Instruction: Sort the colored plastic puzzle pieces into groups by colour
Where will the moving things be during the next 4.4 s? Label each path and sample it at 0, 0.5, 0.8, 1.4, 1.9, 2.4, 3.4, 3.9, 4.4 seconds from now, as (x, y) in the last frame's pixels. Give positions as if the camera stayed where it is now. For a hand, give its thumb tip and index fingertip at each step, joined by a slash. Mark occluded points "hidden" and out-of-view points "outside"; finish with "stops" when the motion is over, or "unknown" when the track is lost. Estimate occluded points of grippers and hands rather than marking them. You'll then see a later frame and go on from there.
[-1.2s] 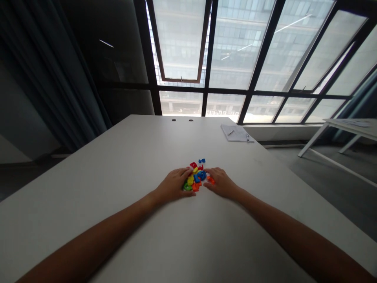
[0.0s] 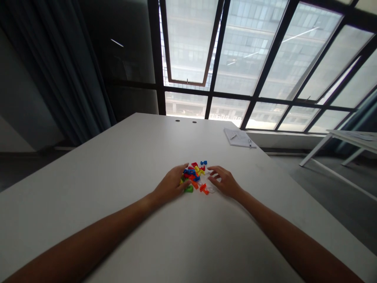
pile of colourful plastic puzzle pieces: (195, 178) (195, 177) (194, 176) (192, 178) (194, 180) (200, 180) (194, 182) (194, 177) (182, 174)
left hand: (191, 180)/(191, 164) (188, 176)/(188, 170) (191, 188)/(190, 167) (187, 168)/(184, 154) (187, 196)/(189, 170) (196, 188)/(199, 166) (188, 200)/(190, 171) (196, 183)/(197, 167) (220, 199)/(218, 172)
right hand: (210, 176)/(207, 170) (213, 179)/(207, 174) (215, 177)/(211, 168) (213, 169)/(206, 158) (215, 172)/(208, 168) (203, 197)/(201, 171) (206, 195)/(205, 174) (209, 176)/(206, 168) (221, 164)/(221, 161)

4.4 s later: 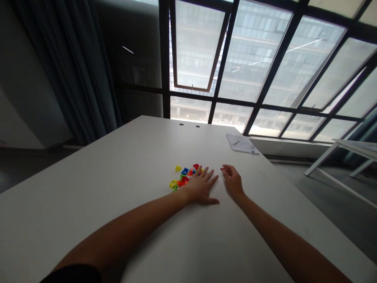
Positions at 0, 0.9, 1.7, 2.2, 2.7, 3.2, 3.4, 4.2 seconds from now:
pile of colourful plastic puzzle pieces: (184, 178) (155, 176) (146, 177) (140, 176) (138, 170) (134, 169) (133, 168) (134, 173)
left hand: (221, 205)/(220, 177) (172, 178)/(175, 165) (184, 176)/(180, 167) (175, 179)/(174, 172) (165, 173)/(166, 165) (163, 167)/(161, 159) (163, 165)/(159, 159) (188, 190)/(189, 176)
right hand: (223, 170)/(223, 167) (219, 174)/(216, 173) (217, 177)/(214, 175) (216, 177)/(213, 176) (216, 178)/(213, 177) (216, 178)/(212, 177) (216, 177)/(212, 177) (218, 172)/(217, 179)

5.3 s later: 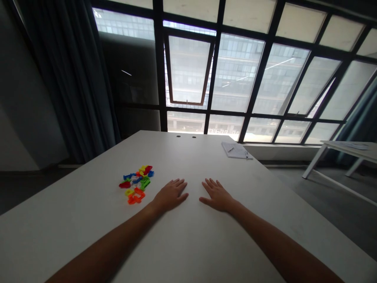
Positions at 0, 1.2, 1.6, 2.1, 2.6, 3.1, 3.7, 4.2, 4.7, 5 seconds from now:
pile of colourful plastic puzzle pieces: (137, 183) (137, 183) (137, 183) (137, 183) (139, 188) (170, 204) (199, 204) (196, 205) (199, 206) (198, 208)
left hand: (187, 194)/(187, 183) (189, 198)/(188, 183) (190, 198)/(187, 183) (176, 181)/(176, 175) (149, 177)/(152, 172) (184, 192)/(184, 184) (205, 192)/(209, 187) (193, 213)/(194, 189) (190, 191)/(194, 187) (180, 187)/(181, 189)

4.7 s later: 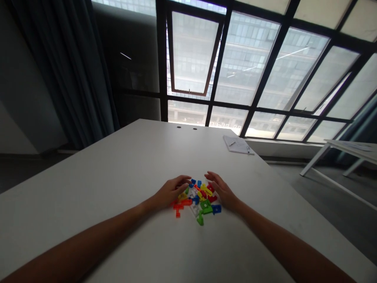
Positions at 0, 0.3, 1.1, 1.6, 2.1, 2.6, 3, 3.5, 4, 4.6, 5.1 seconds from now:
red square puzzle piece: (211, 188) (211, 188) (211, 188) (211, 188) (211, 188) (211, 188) (211, 188) (211, 188) (210, 185) (207, 181) (199, 175)
left hand: (189, 184)/(193, 180) (179, 180)/(180, 181) (182, 182)/(183, 183) (181, 186)/(184, 184) (179, 183)/(181, 181) (176, 182)/(180, 179) (180, 186)/(189, 179) (177, 187)/(191, 186) (180, 183)/(186, 182) (185, 179)/(188, 176) (197, 180)/(197, 173)
right hand: (211, 181)/(206, 173) (216, 179)/(212, 179) (213, 185)/(209, 185) (213, 185)/(209, 185) (214, 184)/(209, 184) (214, 185)/(210, 187) (214, 185)/(211, 187) (210, 185)/(210, 185) (211, 188)/(209, 179) (210, 184)/(209, 174) (203, 180)/(203, 169)

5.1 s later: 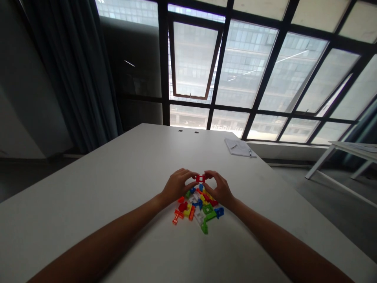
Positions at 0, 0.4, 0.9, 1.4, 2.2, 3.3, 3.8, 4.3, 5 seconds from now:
red square puzzle piece: (200, 178) (201, 179) (181, 171) (184, 156) stops
small narrow blue puzzle piece: (201, 187) (201, 187) (201, 187) (201, 187) (201, 187) (200, 181) (218, 169) (219, 158) (218, 158)
left hand: (199, 184)/(198, 177) (198, 184)/(198, 177) (181, 171)/(179, 170) (183, 156)/(177, 154) (186, 175)/(188, 173) (197, 185)/(196, 180) (182, 177)/(185, 175) (184, 177)/(185, 178) (188, 191)/(193, 186)
right hand: (204, 183)/(204, 173) (206, 182)/(206, 174) (214, 179)/(211, 177) (211, 183)/(209, 183) (205, 186)/(198, 185) (204, 182)/(202, 178) (221, 170)/(220, 170) (221, 163)/(221, 157) (206, 181)/(203, 180)

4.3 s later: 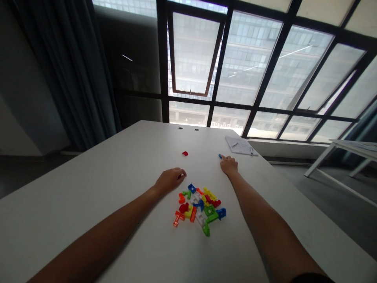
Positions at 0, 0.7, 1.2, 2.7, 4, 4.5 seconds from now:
blue square puzzle piece: (192, 188) (192, 189) (198, 183) (225, 159) (222, 157) (222, 157)
small orange puzzle piece: (200, 191) (200, 191) (200, 191) (200, 191) (198, 183) (199, 181)
left hand: (184, 176)/(185, 177) (189, 191)/(194, 186) (196, 181)/(196, 181) (188, 182)/(189, 183) (194, 184)/(196, 181) (196, 185)/(197, 180)
right hand: (222, 161)/(222, 156) (207, 180)/(204, 179) (198, 188)/(194, 179) (226, 163)/(228, 160) (201, 186)/(199, 183) (202, 184)/(200, 182)

